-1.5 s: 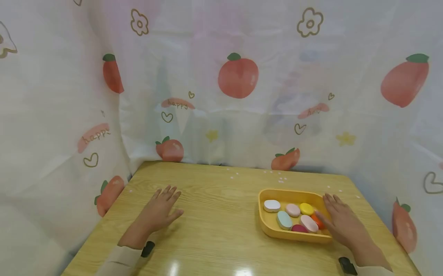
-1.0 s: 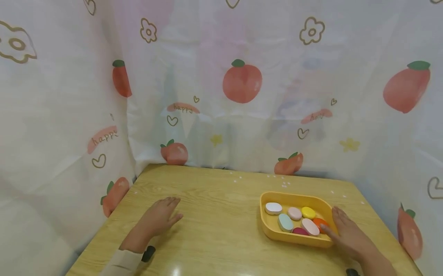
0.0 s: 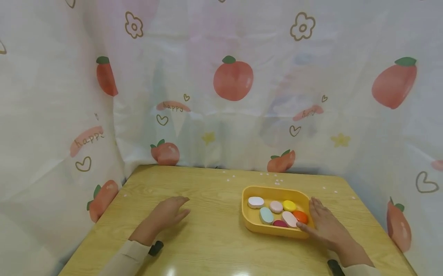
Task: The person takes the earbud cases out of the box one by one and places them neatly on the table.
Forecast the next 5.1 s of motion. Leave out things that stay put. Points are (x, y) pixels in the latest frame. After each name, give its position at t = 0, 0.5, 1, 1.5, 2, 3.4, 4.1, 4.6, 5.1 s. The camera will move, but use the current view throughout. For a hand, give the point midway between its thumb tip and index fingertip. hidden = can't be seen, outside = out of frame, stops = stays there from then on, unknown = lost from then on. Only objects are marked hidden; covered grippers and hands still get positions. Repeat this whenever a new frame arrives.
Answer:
left hand: (197, 205) (215, 197) (238, 193) (254, 192) (262, 190) (266, 204) (265, 206) (269, 203) (271, 196)

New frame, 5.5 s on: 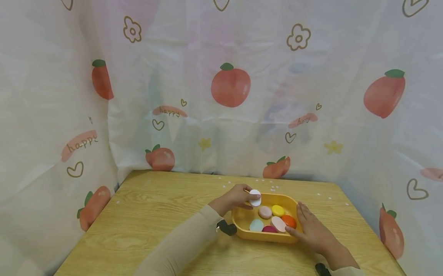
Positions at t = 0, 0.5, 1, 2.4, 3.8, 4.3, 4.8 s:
white oval earbud case: (255, 198) (247, 194) (238, 195) (212, 200) (213, 205) stops
left hand: (265, 195) (258, 192) (248, 192) (224, 197) (224, 204) (222, 203) (223, 192)

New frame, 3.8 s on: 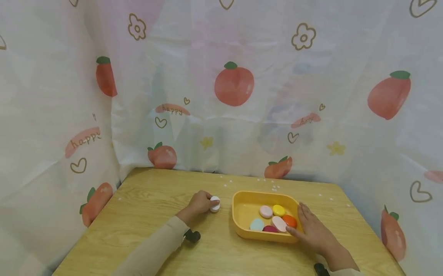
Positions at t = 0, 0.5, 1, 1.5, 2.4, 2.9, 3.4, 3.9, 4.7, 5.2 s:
left hand: (225, 203) (223, 202) (225, 191) (240, 189) (264, 192) (270, 197) (276, 198) (279, 208) (279, 219) (278, 217)

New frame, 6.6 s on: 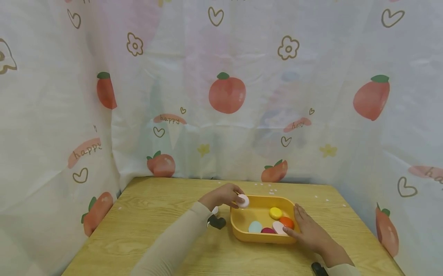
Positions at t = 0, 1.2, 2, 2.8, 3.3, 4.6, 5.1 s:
round pink earbud case: (243, 201) (217, 200) (206, 205) (199, 210) stops
left hand: (253, 200) (228, 199) (216, 203) (209, 207) (208, 207) (214, 196) (231, 192)

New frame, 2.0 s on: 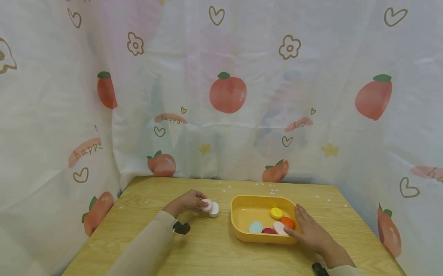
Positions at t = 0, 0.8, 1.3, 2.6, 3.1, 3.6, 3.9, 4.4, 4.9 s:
left hand: (216, 203) (209, 207) (209, 207) (214, 196) (232, 192) (246, 193) (256, 194) (268, 197) (277, 203)

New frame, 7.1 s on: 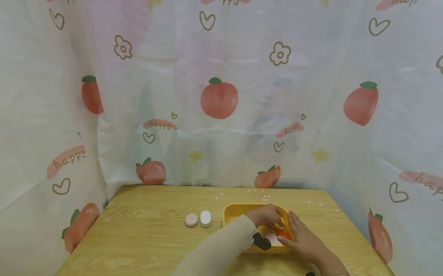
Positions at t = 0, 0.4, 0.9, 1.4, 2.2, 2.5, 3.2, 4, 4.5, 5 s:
round yellow earbud case: (279, 225) (282, 225) (281, 224) (277, 222) (272, 219) (266, 216) (250, 211) (227, 210) (212, 208) (198, 209)
left hand: (291, 222) (289, 223) (288, 224) (287, 222) (280, 217) (275, 214) (260, 210) (237, 208) (223, 206) (209, 207)

